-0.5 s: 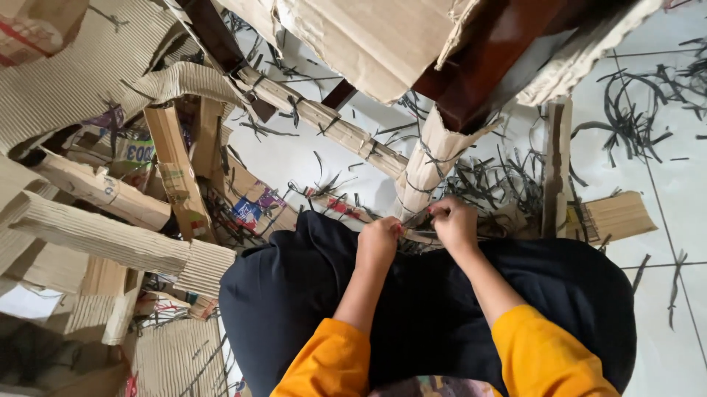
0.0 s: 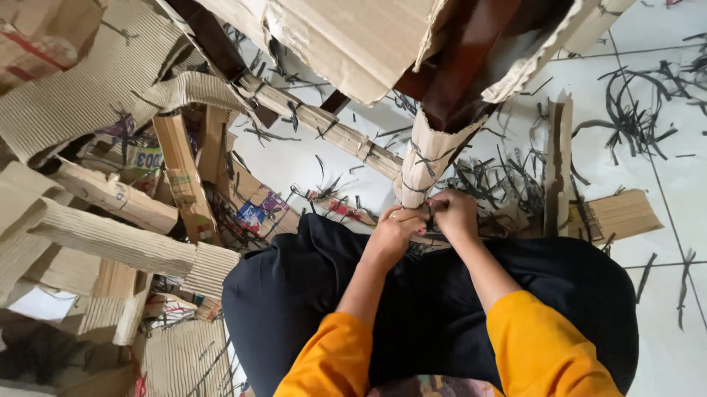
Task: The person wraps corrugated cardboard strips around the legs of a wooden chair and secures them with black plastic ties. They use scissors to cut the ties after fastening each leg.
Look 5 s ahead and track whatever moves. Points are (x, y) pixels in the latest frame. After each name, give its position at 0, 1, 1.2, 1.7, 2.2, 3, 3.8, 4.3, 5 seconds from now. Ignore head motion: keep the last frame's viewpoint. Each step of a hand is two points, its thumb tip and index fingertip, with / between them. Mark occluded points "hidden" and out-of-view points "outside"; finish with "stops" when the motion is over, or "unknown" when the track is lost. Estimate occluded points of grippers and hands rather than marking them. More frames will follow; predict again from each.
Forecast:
black-handled scissors: hidden hidden hidden hidden hidden hidden hidden (433, 236) (396, 222)
left hand: (418, 226)/(420, 227) (420, 218)/(418, 222) (421, 217)/(413, 220) (423, 216)/(404, 205) (418, 227)/(401, 194) (414, 218)/(414, 222) (421, 218)/(423, 223) stops
right hand: (432, 202)/(432, 202) (429, 215)/(423, 216) (427, 213)/(424, 216) (424, 215)/(424, 216) (428, 217)/(424, 218) (421, 224)/(418, 219) (426, 228)/(424, 222) (447, 230)/(450, 231) (389, 230)/(389, 212)

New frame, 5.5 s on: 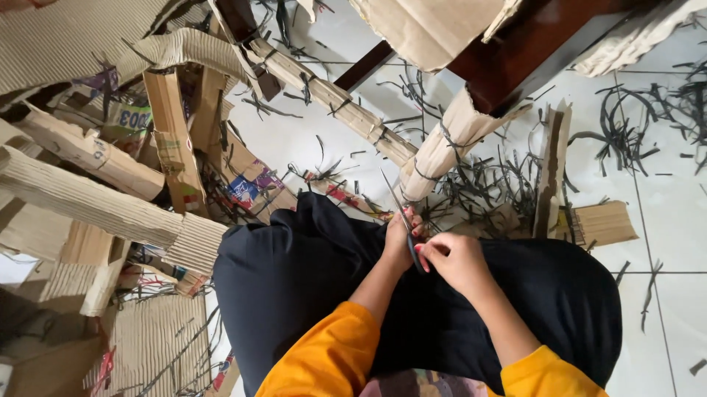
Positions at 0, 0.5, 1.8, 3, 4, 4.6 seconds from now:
black-handled scissors: (410, 234) (416, 235) (465, 229) (473, 226) hidden hidden
left hand: (411, 205)/(410, 213) (416, 210)/(417, 214) (414, 230)/(421, 230) (408, 242)/(412, 238) (407, 224)/(406, 198) (399, 211)/(389, 181)
right hand: (418, 247)/(423, 249) (415, 258)/(422, 247) (472, 240)/(479, 256) (488, 239)/(500, 252) (411, 209)/(424, 208) (390, 194)/(398, 204)

